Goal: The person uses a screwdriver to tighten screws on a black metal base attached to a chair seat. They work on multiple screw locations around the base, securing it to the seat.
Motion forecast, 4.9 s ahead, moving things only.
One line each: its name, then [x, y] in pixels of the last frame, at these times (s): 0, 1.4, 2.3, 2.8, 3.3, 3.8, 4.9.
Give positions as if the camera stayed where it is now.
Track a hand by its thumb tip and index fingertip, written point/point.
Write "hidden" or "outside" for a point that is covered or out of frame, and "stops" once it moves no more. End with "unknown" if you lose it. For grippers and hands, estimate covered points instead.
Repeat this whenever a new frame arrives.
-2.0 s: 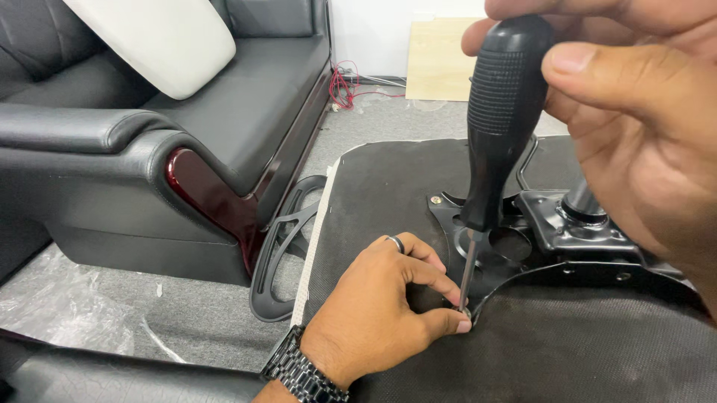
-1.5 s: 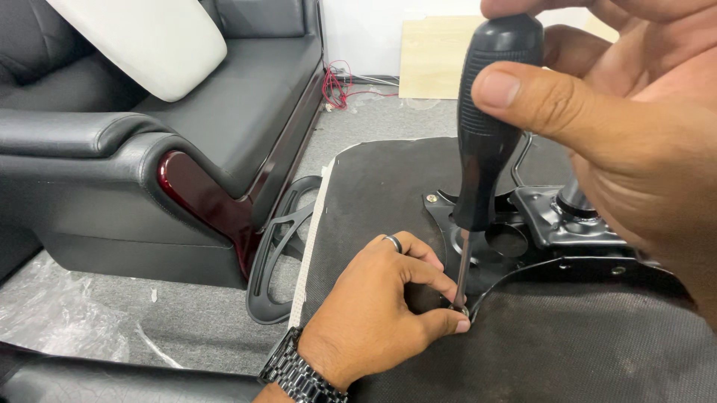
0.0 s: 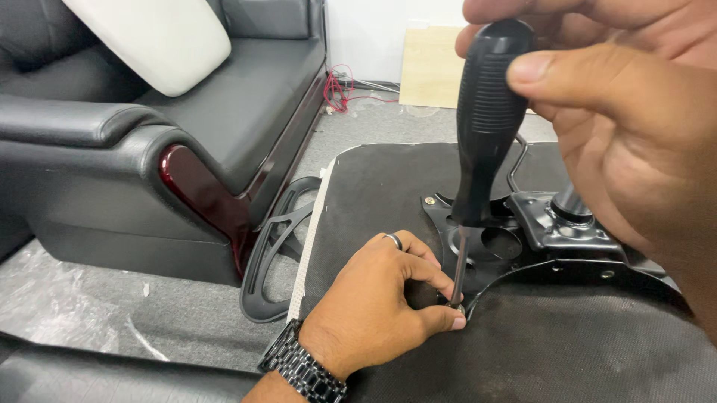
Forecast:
black-handled screwdriver: [482, 160] [467, 166] [468, 162] [495, 165] [485, 166] [481, 163] [476, 166]
right hand: [512, 68]/[492, 29] [491, 69]/[464, 53] [479, 88]/[458, 54] [530, 86]/[500, 74] [549, 65]/[491, 61] [559, 60]/[502, 71] [527, 78]/[478, 65]

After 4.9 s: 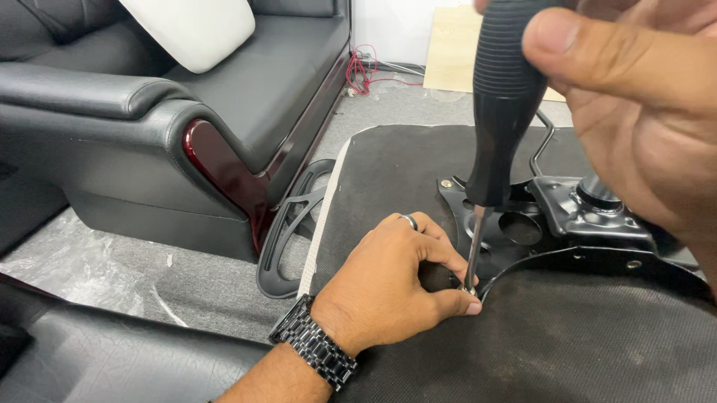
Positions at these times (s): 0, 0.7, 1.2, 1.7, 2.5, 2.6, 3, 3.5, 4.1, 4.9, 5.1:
right hand: [561, 36]/[507, 23] [546, 52]/[523, 76] [529, 32]/[492, 30] [568, 12]/[527, 28] [572, 21]/[532, 37] [598, 27]/[540, 33] [588, 39]/[541, 54] [551, 50]/[513, 50] [565, 18]/[508, 32] [559, 44]/[512, 67] [537, 63]/[512, 74]

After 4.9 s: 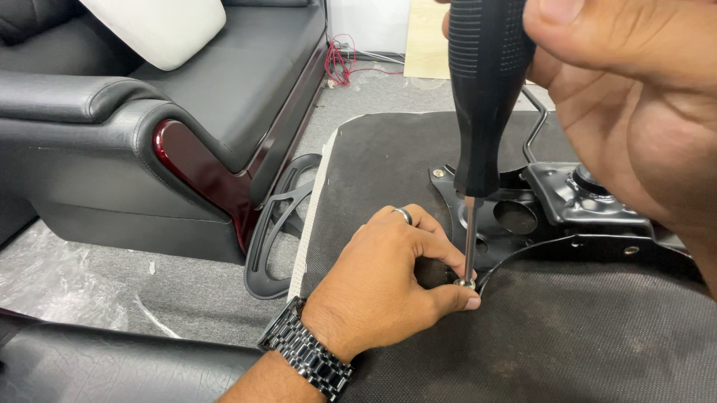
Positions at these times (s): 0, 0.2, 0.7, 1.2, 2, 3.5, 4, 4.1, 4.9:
black-handled screwdriver: [481, 132] [487, 130] [518, 120] [518, 123] [520, 139] [480, 266] [586, 286] [595, 289] [538, 310]
silver screw: [466, 284] [470, 285] [475, 291] [471, 291] [465, 280] [434, 280] [435, 261] [441, 265] [408, 204]
small metal washer: hidden hidden hidden hidden hidden hidden [461, 255] [459, 250] [443, 213]
left hand: [475, 309]/[459, 282] [476, 309]/[460, 282] [476, 310]/[461, 279] [473, 310]/[461, 279] [474, 301]/[463, 279] [429, 290]/[434, 286] [441, 281]/[443, 259] [442, 281]/[445, 258] [417, 220]/[413, 193]
right hand: [551, 19]/[500, 47] [526, 42]/[500, 56] outside [545, 6]/outside [566, 50]/[530, 3] [464, 296]/[484, 289] [463, 269]/[458, 252] [491, 276]/[473, 260] [454, 203]/[448, 197]

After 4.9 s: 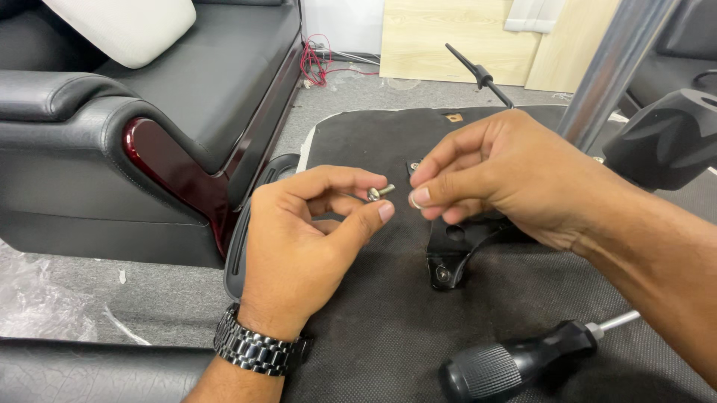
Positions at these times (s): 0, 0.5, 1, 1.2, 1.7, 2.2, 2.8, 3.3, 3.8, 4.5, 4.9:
black-handled screwdriver: [549, 349] [549, 349] [549, 349] [549, 349] [549, 349] [549, 349] [549, 349] [549, 349] [549, 349] outside outside
chair seat with black metal base: [538, 215] [538, 215] [538, 215] [538, 215] [538, 215] [538, 215] [538, 215] [538, 215] [538, 215] [543, 206] [521, 206]
silver screw: [380, 193] [388, 203] [392, 205] [391, 208] [389, 218] [384, 233] [284, 288] outside outside hidden hidden
small metal washer: [414, 201] [401, 200] [392, 204] [389, 208] [384, 219] [380, 235] [280, 288] [217, 383] outside hidden hidden
silver screw: [414, 166] [414, 166] [414, 166] [414, 166] [414, 166] [414, 166] [414, 166] [414, 166] [414, 166] [424, 156] [404, 183]
left hand: [389, 209]/[385, 183] [393, 215]/[391, 194] [399, 222]/[396, 184] [395, 221]/[395, 197] [405, 222]/[400, 196] [397, 241]/[379, 231] [285, 294]/[288, 273] outside [168, 373]/[152, 360] [349, 124]/[339, 137] [298, 159]/[288, 160]
right hand: [425, 193]/[420, 187] [413, 204]/[396, 187] [408, 199]/[409, 185] [409, 202]/[408, 183] [405, 206]/[413, 191] [401, 226]/[405, 216] [380, 289]/[373, 273] [379, 290]/[369, 275] [399, 304]/[389, 276] outside outside

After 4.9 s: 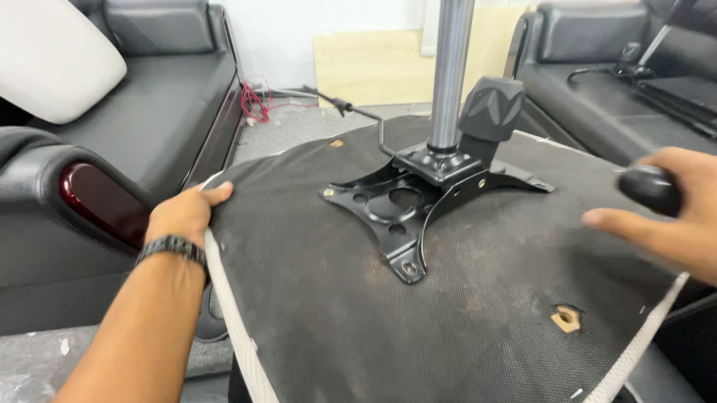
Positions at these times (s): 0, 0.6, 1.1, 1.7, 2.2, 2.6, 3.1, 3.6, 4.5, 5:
black-handled screwdriver: [655, 190] [585, 175] [553, 155] [523, 150] [402, 138] [376, 138] [357, 138] [358, 142] [389, 175] [392, 139]
chair seat with black metal base: [431, 197] [402, 192] [426, 189] [407, 193] [399, 203] stops
silver screw: [328, 193] [326, 222] [380, 237] [364, 263] [364, 263] [352, 267] [346, 269] [343, 268] [343, 266] [352, 271]
left hand: [225, 185]/[217, 189] [199, 261]/[160, 262] [315, 332]/[191, 337] [367, 278]/[355, 239] [363, 274]/[364, 252] [354, 264]/[355, 258] [349, 267]/[352, 262] [343, 267]/[352, 261] [358, 279]/[362, 263] [357, 281]/[357, 267]
right hand: [596, 229]/[638, 199] [553, 195]/[560, 183] [535, 175]/[537, 164] [505, 165]/[508, 143] [420, 73]/[396, 84] [408, 35]/[403, 73] [378, 12]/[357, 55] [363, 62]/[346, 65] [387, 27]/[374, 83] [364, 87]/[365, 95]

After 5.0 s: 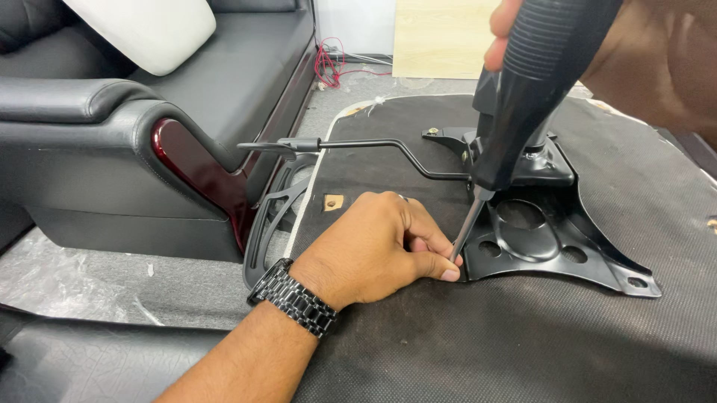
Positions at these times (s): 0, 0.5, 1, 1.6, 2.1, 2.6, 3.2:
black-handled screwdriver: [515, 123] [483, 116] stops
right hand: [497, 60]/[493, 69] [517, 9]/[477, 23] [499, 22]/[457, 29] [506, 21]/[474, 22] [509, 16]/[474, 5] outside/[506, 2] [573, 4]/[485, 24]

